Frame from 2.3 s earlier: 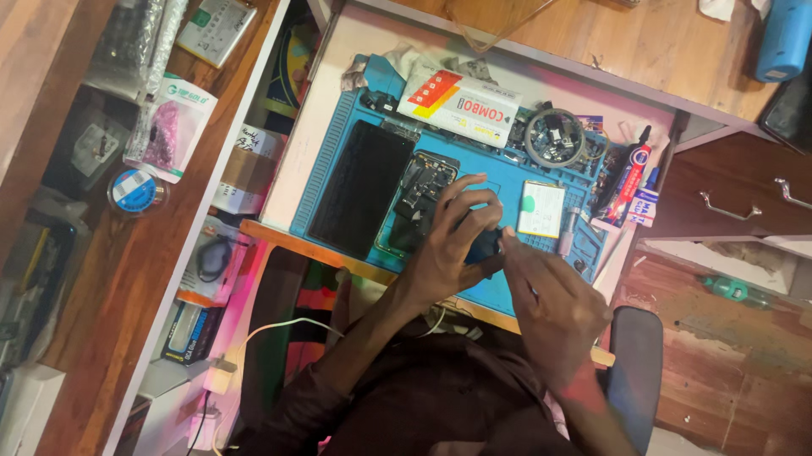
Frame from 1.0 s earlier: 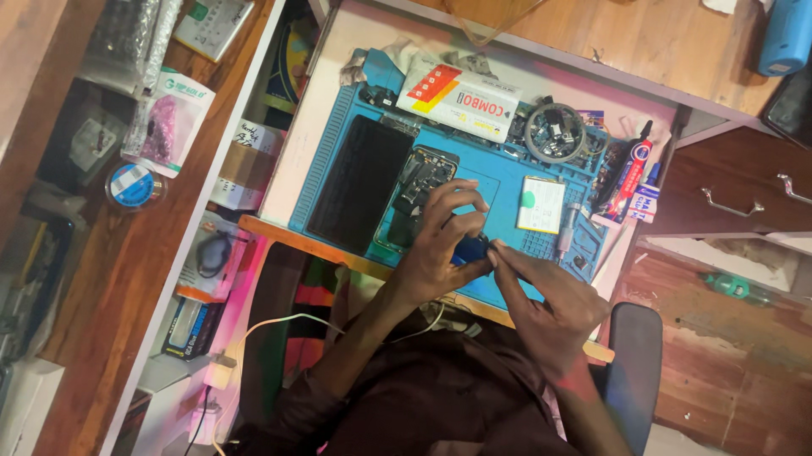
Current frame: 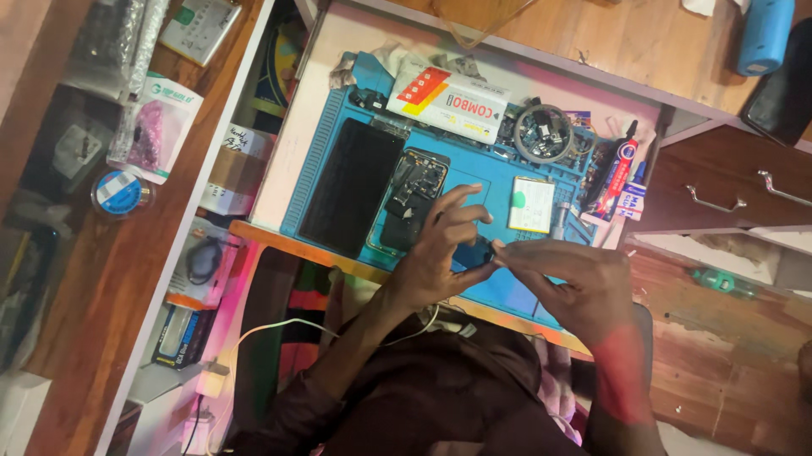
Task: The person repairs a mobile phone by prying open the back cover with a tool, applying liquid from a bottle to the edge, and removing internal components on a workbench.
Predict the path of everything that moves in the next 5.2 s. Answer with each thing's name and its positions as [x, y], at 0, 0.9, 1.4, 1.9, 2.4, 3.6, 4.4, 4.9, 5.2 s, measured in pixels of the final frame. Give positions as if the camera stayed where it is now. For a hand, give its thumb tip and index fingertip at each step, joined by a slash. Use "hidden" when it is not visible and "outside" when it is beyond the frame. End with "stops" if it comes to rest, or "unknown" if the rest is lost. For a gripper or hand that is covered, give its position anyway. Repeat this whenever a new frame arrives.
black smartphone: [472, 255] [467, 246] [468, 249] [483, 243] [478, 236] [466, 237] [412, 308] [374, 331] [395, 333]
thin metal pry blade: [491, 248] [495, 242] [506, 263] [523, 262] [516, 258] [496, 229] [434, 231] [396, 245] [429, 250]
left hand: [498, 269]/[476, 236] [490, 243]/[486, 230] [492, 255]/[507, 245] [516, 296]/[526, 248] [509, 278]/[525, 242] [489, 254]/[461, 189] [399, 235]/[418, 220] [351, 253]/[391, 231] [377, 248]/[427, 230]
right hand: [510, 261]/[499, 248] [511, 260]/[507, 251] [520, 282]/[514, 270] [529, 270]/[528, 258] [529, 272]/[530, 260] [507, 235]/[508, 213] [415, 44]/outside outside [415, 23]/outside

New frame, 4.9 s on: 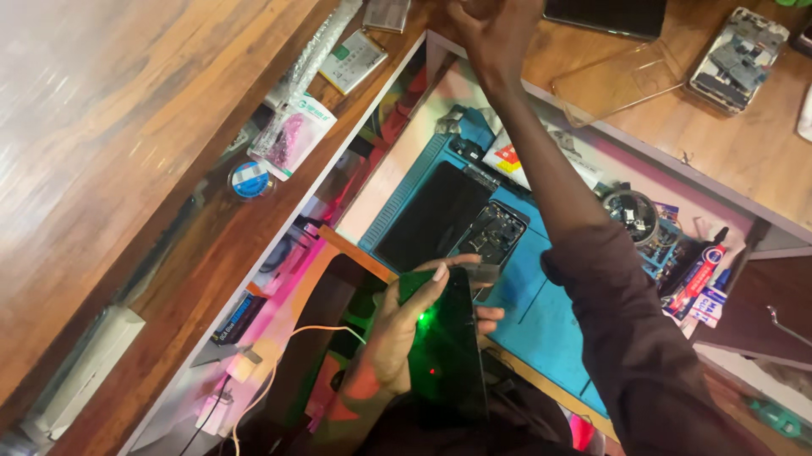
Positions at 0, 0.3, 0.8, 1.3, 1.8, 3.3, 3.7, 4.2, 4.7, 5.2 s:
black smartphone: [444, 345] [466, 350] [501, 364] [510, 372] [515, 371] [502, 368] [507, 362] [495, 387] [493, 387] [499, 392]
thin metal pry blade: [480, 272] [512, 282] [558, 299] hidden hidden [561, 301] [569, 305] [531, 331] [518, 355] [520, 356]
clear plastic bottle of pinkish liquid: hidden [588, 104] [793, 275] outside outside [751, 71] [739, 111] stops
left hand: [442, 269]/[474, 260] [468, 269]/[510, 265] [518, 280]/[546, 281] [529, 286]/[560, 286] [537, 284]/[564, 289] [513, 280]/[553, 285] [506, 270]/[547, 276] [495, 310]/[524, 325] [523, 329]/[524, 325] [515, 334]/[530, 319]
right hand: [449, 3]/outside [537, 94]/[589, 47] [647, 210]/[665, 227] [667, 214]/[666, 240] [670, 208]/[666, 231] [661, 74]/[788, 33] [638, 231]/[627, 199] [544, 344]/[536, 333] [529, 368]/[527, 366] [533, 357]/[529, 345]

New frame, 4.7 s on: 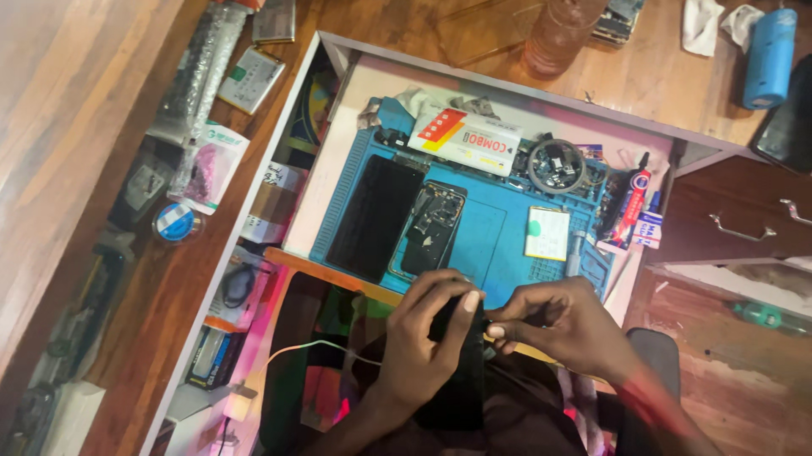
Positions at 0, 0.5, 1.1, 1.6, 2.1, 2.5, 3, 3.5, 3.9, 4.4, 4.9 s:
black smartphone: [457, 362] [460, 365] [462, 358] [471, 360] [470, 362] [456, 350] [458, 351] [461, 350] [465, 355] [475, 352] [480, 350]
thin metal pry blade: [486, 324] [486, 324] [493, 350] [498, 357] [494, 348] [486, 376] [493, 390] [499, 391] [528, 288] [496, 300] [502, 302]
left hand: [472, 299]/[475, 294] [464, 306]/[477, 287] [504, 334]/[467, 285] [498, 322]/[485, 288] [497, 291]/[479, 279] [467, 274]/[451, 248] [475, 291]/[460, 265] [469, 293]/[462, 265] [485, 320]/[485, 267] [502, 329]/[477, 287] [508, 334]/[471, 245]
right hand: [499, 333]/[497, 332] [497, 322]/[492, 311] [505, 354]/[504, 353] [508, 362]/[507, 361] [505, 366]/[502, 364] [494, 391]/[492, 384] [498, 406]/[511, 408] [508, 407]/[503, 399] [557, 319]/[543, 293] [523, 306]/[512, 287] [519, 308]/[510, 287]

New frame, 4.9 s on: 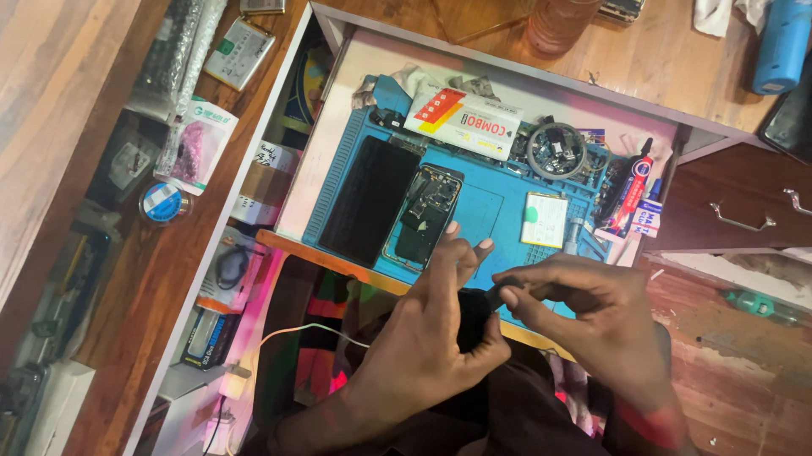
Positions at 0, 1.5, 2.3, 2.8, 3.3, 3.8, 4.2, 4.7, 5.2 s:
black smartphone: [469, 345] [492, 350] [493, 355] [475, 352] [469, 304] [463, 284] [482, 250] [494, 247] [495, 250]
thin metal pry blade: [495, 295] [512, 309] [506, 320] [552, 310] [573, 287] [505, 288] [502, 249] [508, 236] [511, 236]
left hand: [499, 329]/[464, 235] [484, 288]/[529, 268] [485, 300]/[534, 266] [460, 290]/[521, 276] [495, 286]/[450, 214] [471, 246]/[461, 216] [502, 226]/[496, 196] [503, 232]/[494, 211] [506, 240]/[497, 216]
right hand: [512, 302]/[504, 280] [531, 310]/[521, 298] [531, 323]/[513, 300] [560, 305]/[549, 292] [573, 289]/[567, 264] [520, 304]/[516, 271] [502, 265]/[508, 241] [507, 255]/[509, 241] [510, 257]/[511, 241]

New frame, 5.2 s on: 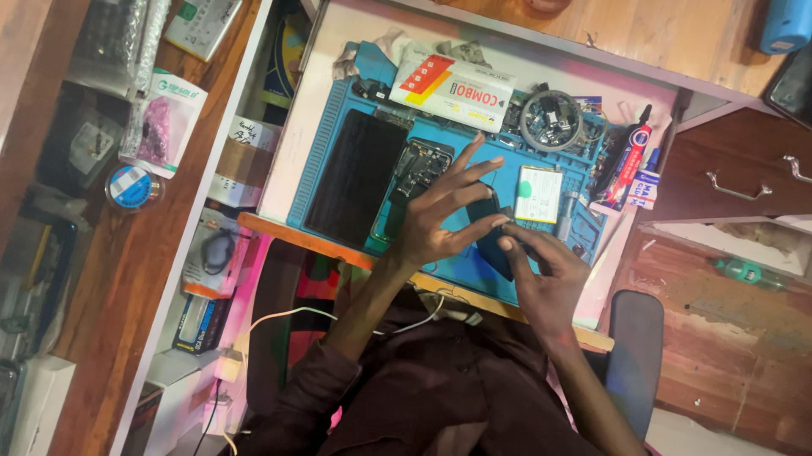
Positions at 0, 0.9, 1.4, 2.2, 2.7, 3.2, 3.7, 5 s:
black smartphone: [490, 233] [491, 251] [489, 240] [492, 230] [488, 228] stops
thin metal pry blade: [506, 217] [518, 249] [515, 271] [524, 274] [523, 274] [520, 274] [513, 289] [507, 288]
left hand: [501, 223]/[491, 196] [483, 230]/[480, 210] [492, 219]/[483, 201] [510, 235]/[490, 173] [507, 233]/[483, 171] [496, 225]/[472, 174] [492, 235]/[471, 181] [491, 256]/[466, 173]
right hand: [505, 239]/[507, 222] [530, 258]/[536, 236] [522, 283]/[520, 266] [534, 286]/[527, 270] [529, 285]/[524, 272] [530, 292]/[523, 278] [515, 295]/[518, 290] [505, 294]/[514, 288]

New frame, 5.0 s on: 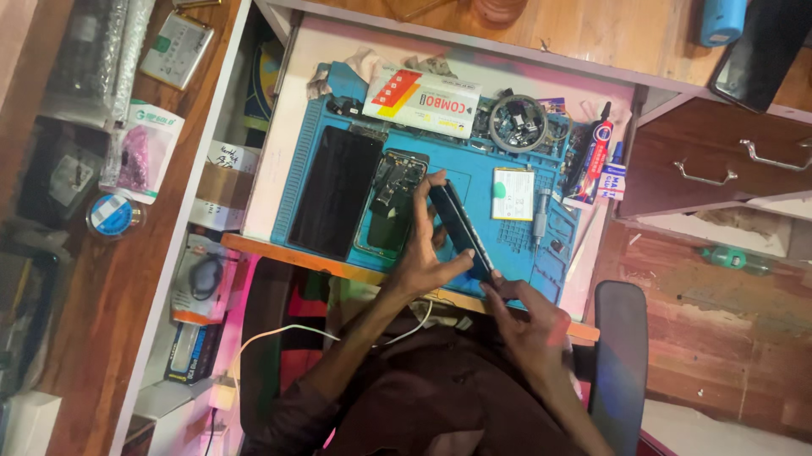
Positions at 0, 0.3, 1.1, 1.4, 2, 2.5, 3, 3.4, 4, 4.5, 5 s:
black smartphone: [462, 232] [462, 228] [457, 201] [454, 202] [458, 199] [466, 196] [457, 200] [463, 210] [464, 211] [474, 211] [497, 222]
thin metal pry blade: [490, 286] [487, 283] [482, 251] [482, 255] [489, 257] [486, 259] [513, 254] hidden hidden hidden hidden
left hand: [471, 256]/[440, 179] [476, 246]/[440, 174] [477, 228]/[436, 148] [482, 216]/[434, 149] [475, 198]/[435, 147] [484, 211]/[445, 149] [474, 220]/[423, 150] [476, 231]/[418, 140] [460, 224]/[424, 134] [454, 240]/[447, 148] [464, 222]/[455, 164]
right hand: [488, 293]/[496, 285] [486, 288]/[495, 279] [483, 260]/[491, 256] [487, 262]/[488, 254] [491, 264]/[494, 264] [485, 266]/[489, 259] [520, 248]/[518, 224] [491, 265]/[485, 227] [496, 262]/[486, 227] [503, 254]/[505, 215] [508, 247]/[501, 234]

